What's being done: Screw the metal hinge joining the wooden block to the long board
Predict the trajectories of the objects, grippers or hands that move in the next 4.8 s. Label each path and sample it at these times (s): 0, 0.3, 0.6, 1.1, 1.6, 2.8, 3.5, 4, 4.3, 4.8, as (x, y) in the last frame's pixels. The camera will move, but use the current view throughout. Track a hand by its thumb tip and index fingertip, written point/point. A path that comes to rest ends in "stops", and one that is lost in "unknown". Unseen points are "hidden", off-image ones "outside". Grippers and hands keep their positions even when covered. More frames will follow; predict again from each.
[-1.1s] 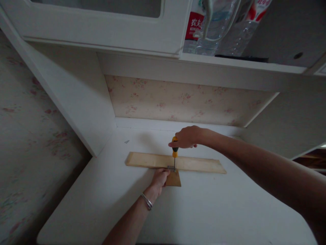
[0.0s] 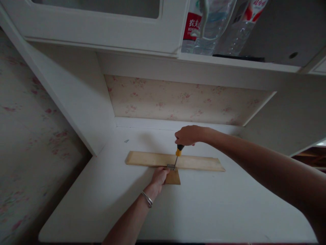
right hand: (177, 145)/(181, 144) (175, 144)/(181, 143) (175, 146)/(179, 143) (176, 145)/(176, 142) (175, 147)/(173, 142) (173, 145)/(176, 145) (173, 144)/(176, 143) (173, 144)/(176, 143) (172, 143)/(184, 145) (175, 145)/(179, 142)

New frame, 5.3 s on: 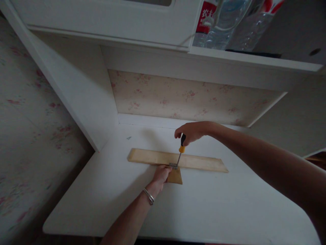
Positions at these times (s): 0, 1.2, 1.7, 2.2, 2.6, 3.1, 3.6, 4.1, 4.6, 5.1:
right hand: (182, 148)/(177, 139) (180, 144)/(179, 139) (180, 142)/(180, 140) (180, 143)/(179, 139) (180, 145)/(181, 140) (175, 143)/(180, 140) (182, 146)/(178, 139) (178, 141)/(180, 138) (176, 139)/(181, 139) (181, 140)/(179, 138)

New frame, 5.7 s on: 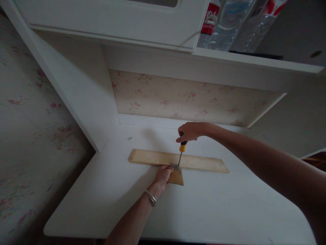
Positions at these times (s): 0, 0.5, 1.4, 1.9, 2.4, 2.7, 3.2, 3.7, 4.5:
yellow and black screwdriver: (182, 148) (185, 149) (186, 149) (190, 146) (210, 157) (219, 177) (222, 187) (214, 188) (209, 190)
small wooden block: (176, 178) (176, 177) (179, 179) (180, 179) (184, 179) (188, 180) (188, 180) (189, 179) (191, 179)
left hand: (174, 170)/(175, 170) (173, 170)/(175, 170) (175, 170)/(176, 170) (175, 170)/(176, 171) (172, 169)/(170, 171) (180, 171)/(182, 171) (181, 169)/(180, 172) (182, 167)/(178, 168) (179, 167)/(181, 176)
right hand: (181, 142)/(182, 139) (185, 144)/(177, 136) (182, 143)/(184, 141) (198, 138)/(191, 141) (220, 162)/(224, 159) (231, 185)/(237, 185) (235, 196)/(240, 196) (227, 197)/(231, 195) (220, 200)/(225, 198)

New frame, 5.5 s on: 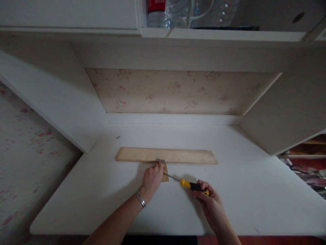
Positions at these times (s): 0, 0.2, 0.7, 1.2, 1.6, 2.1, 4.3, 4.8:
left hand: (160, 168)/(161, 166) (162, 164)/(161, 169) (163, 165)/(161, 168) (162, 166)/(161, 166) (162, 165)/(161, 165) (164, 166)/(163, 167) (113, 139)/(114, 136) (111, 140)/(112, 137)

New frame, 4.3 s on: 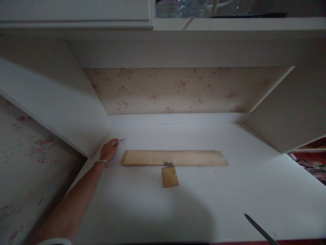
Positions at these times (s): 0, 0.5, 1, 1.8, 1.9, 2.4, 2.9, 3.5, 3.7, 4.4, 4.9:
yellow and black screwdriver: hidden hidden hidden (171, 151) (171, 150) (170, 151) (165, 150) (159, 150) (157, 151) (165, 149) (164, 150)
left hand: (118, 143)/(118, 140) (115, 144)/(116, 141) (132, 158)/(133, 156) (163, 170)/(166, 168) (163, 169)/(166, 168) (163, 167)/(165, 170) (165, 166)/(165, 174) stops

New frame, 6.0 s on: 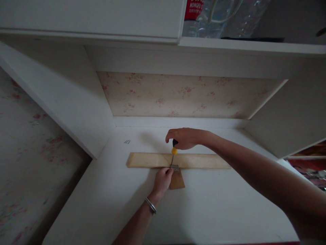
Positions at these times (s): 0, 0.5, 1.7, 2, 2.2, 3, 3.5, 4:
right hand: (175, 147)/(167, 143) (171, 147)/(169, 141) (171, 144)/(172, 140) (172, 146)/(172, 140) (174, 149)/(169, 144) (174, 149)/(169, 144) (170, 146)/(172, 143) (168, 145)/(174, 140)

